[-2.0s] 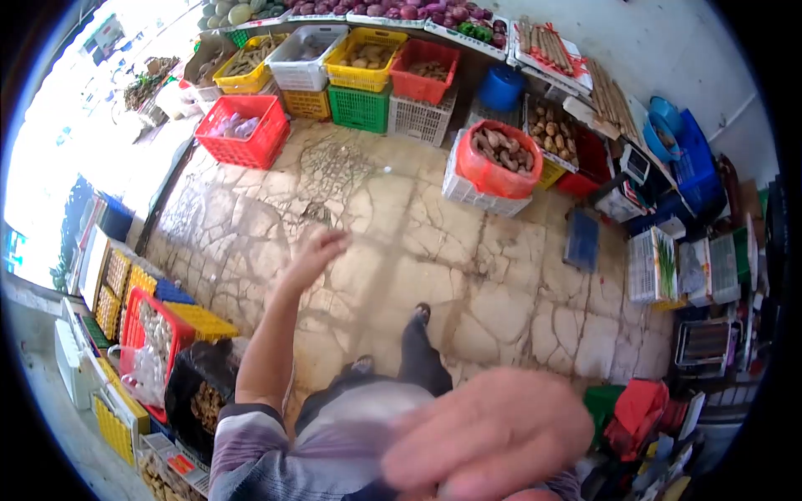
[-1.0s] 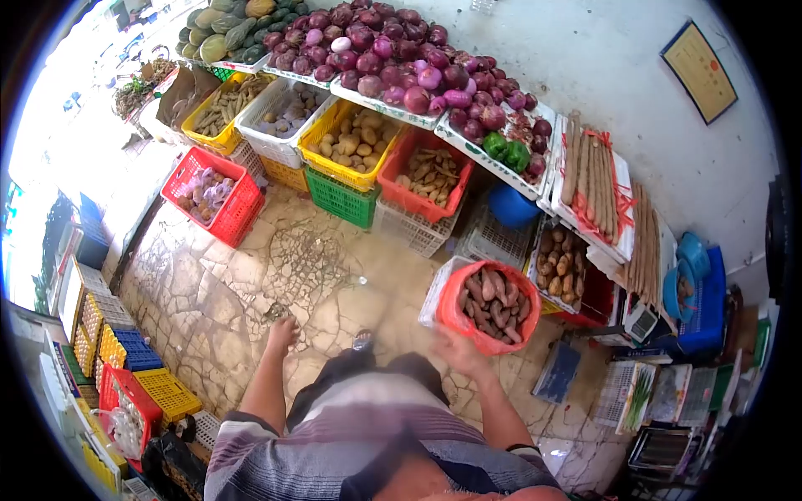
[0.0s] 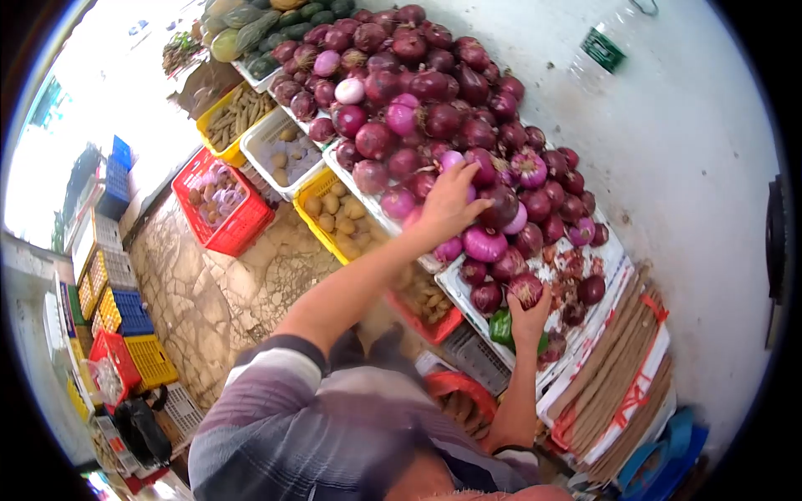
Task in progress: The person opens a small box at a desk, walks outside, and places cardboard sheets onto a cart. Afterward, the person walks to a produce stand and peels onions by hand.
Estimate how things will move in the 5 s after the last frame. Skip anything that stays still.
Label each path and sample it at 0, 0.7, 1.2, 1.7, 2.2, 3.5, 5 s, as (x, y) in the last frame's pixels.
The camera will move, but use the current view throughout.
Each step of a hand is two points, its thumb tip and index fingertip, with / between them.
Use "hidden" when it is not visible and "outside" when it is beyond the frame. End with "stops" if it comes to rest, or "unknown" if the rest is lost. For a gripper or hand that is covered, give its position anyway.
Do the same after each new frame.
large red onion: (525, 291) (479, 153) (446, 142) (435, 162) (440, 178) (462, 240) (460, 287)
left hand: (487, 204)/(475, 164) (425, 163)/(418, 136) (403, 144)/(411, 114) (421, 174)/(422, 135) (429, 172)/(431, 144) (460, 248)/(463, 213) (464, 302)/(472, 273)
right hand: (512, 297)/(545, 282) (470, 168)/(496, 132) (464, 144)/(431, 131) (451, 165)/(419, 161) (457, 178)/(434, 171) (494, 256)/(488, 260) (468, 318)/(480, 316)

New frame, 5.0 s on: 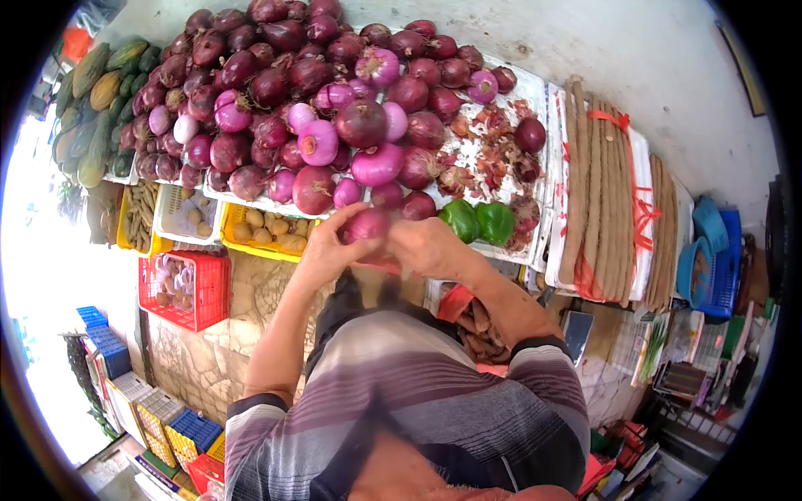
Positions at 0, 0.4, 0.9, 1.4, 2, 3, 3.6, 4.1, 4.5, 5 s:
large red onion: (366, 228) (376, 231) (380, 227) (384, 223) (378, 223) (390, 224) (395, 233) (384, 219) (374, 224) (376, 227)
left hand: (374, 243)/(367, 207) (386, 244)/(381, 207) (391, 237)/(382, 205) (394, 232)/(381, 199) (386, 236)/(368, 200) (373, 210)/(380, 204) (374, 207)/(388, 204) (357, 197)/(380, 193) (346, 196)/(378, 197) (355, 202)/(374, 197)
right hand: (388, 255)/(401, 244) (398, 255)/(412, 245) (408, 244)/(409, 237) (409, 239)/(413, 232) (405, 235)/(408, 229) (418, 226)/(422, 223) (448, 194)/(441, 194) (471, 182)/(471, 177) (496, 171)/(499, 159) (395, 232)/(396, 217)

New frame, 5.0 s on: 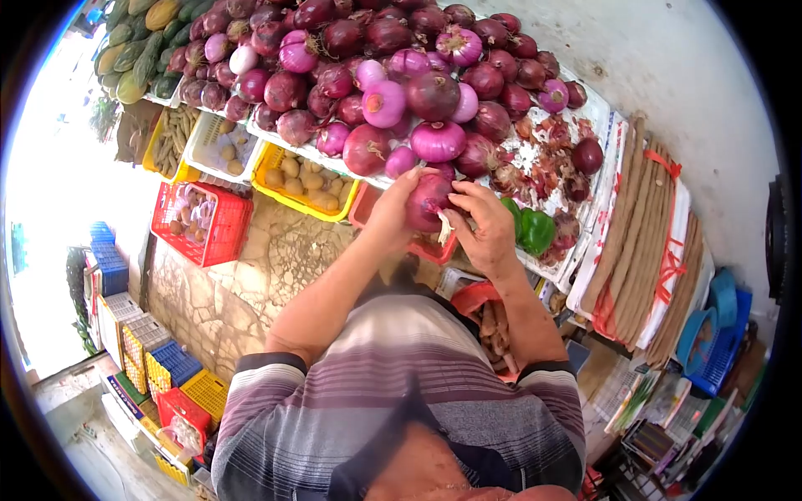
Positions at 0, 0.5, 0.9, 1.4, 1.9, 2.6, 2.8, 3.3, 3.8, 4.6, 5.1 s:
large red onion: (430, 203) (428, 209) (424, 220) (423, 222) (423, 217) (433, 215) (433, 216) (433, 214) (438, 217) (431, 223) (427, 226)
left hand: (414, 172)/(433, 172) (418, 177)/(437, 180) (422, 188)/(436, 193) (420, 188)/(430, 192) (417, 185)/(422, 187) (422, 184)/(434, 190) (424, 185)/(437, 190) (423, 180)/(437, 184) (429, 188)/(442, 190) (426, 190)/(435, 193) (426, 191)/(430, 195)
right hand: (449, 213)/(456, 198) (449, 209)/(453, 203) (443, 219)/(446, 212) (442, 221)/(445, 215) (444, 220)/(445, 211) (462, 210)/(465, 203) (470, 205)/(473, 200) (522, 189)/(533, 169) (454, 215)/(450, 193) (448, 217)/(442, 194) (441, 209)/(437, 194)

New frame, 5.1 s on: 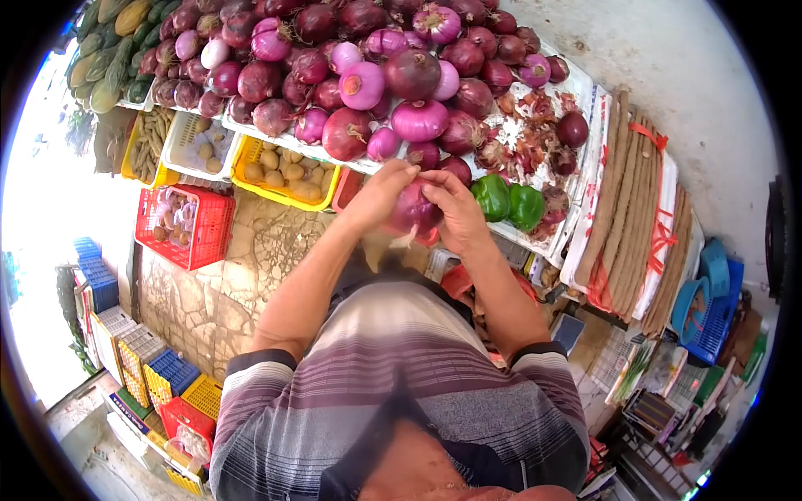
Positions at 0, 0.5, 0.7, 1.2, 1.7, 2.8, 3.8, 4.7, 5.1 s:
large red onion: (415, 208) (412, 213) (412, 215) (410, 214) (407, 193) (423, 183) (405, 181) (290, 221) (254, 248)
left hand: (411, 171)/(416, 175) (406, 175)/(413, 178) (406, 177)/(413, 181) (403, 176)/(409, 182) (386, 159)/(407, 162) (415, 181)/(421, 153) (401, 175)/(404, 153) (286, 218)/(286, 193) (236, 250)/(248, 216)
right hand: (428, 189)/(423, 174) (431, 194)/(426, 187) (432, 195)/(431, 191) (434, 196)/(434, 193) (432, 190)/(434, 169) (437, 193)/(440, 157) (428, 186)/(425, 148) (319, 185)/(325, 184) (304, 200)/(304, 200)

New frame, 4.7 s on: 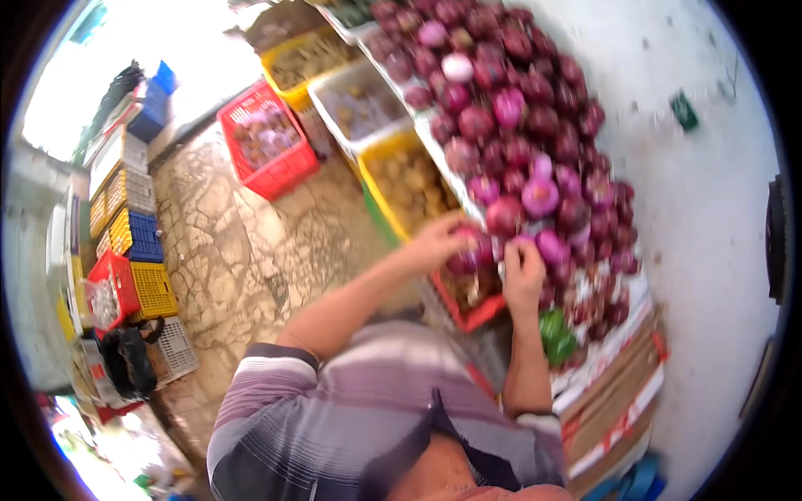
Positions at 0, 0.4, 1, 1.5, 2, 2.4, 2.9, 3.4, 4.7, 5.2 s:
large red onion: (469, 249) (439, 246) (440, 251) (455, 263) (453, 251) (445, 253) (426, 247) (421, 245) (406, 249) (415, 250)
left hand: (473, 246)/(478, 229) (433, 236)/(445, 219) (434, 244)/(448, 225) (456, 261)/(463, 233) (455, 252)/(453, 221) (448, 251)/(445, 225) (428, 246)/(426, 220) (425, 245)/(422, 221) (396, 232)/(400, 220) (404, 230)/(412, 225)
right hand: (510, 246)/(509, 248) (490, 246)/(488, 245) (572, 306)/(572, 300) (465, 270)/(476, 249) (466, 252)/(467, 230) (458, 251)/(457, 230) (438, 245)/(434, 225) (429, 241)/(427, 225) (424, 245)/(427, 236) (440, 246)/(442, 241)

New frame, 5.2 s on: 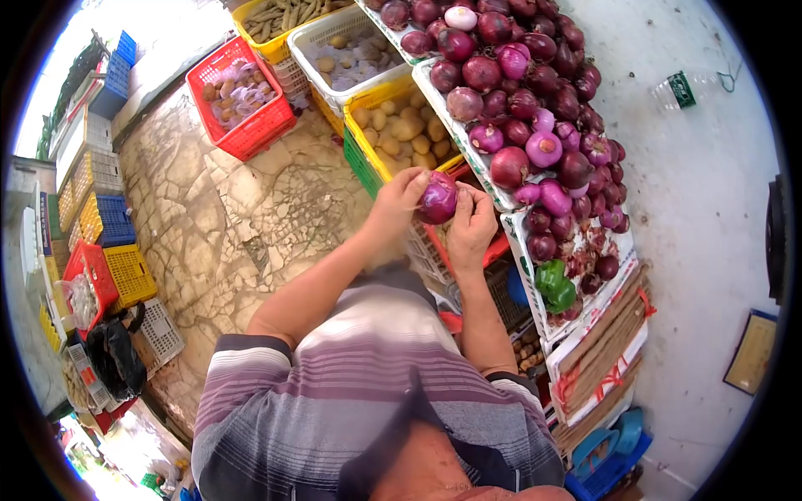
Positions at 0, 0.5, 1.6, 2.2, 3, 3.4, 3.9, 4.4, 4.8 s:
large red onion: (435, 198) (427, 192) (517, 233) (513, 236) (506, 235) (516, 235) (546, 233) (550, 219) (544, 208)
left hand: (423, 176)/(427, 172) (416, 171)/(433, 169) (518, 204)/(518, 209) (515, 213)/(514, 216) (507, 209)/(507, 216) (518, 213)/(518, 216) (550, 220)/(543, 210) (562, 230)/(547, 197) (555, 221)/(541, 187)
right hand: (464, 193)/(464, 188) (478, 188)/(471, 190) (598, 281)/(597, 276) (568, 266)/(581, 255) (589, 234)/(596, 227) (604, 239)/(608, 237) (569, 246)/(570, 229) (563, 225)/(558, 205) (559, 216)/(555, 196)

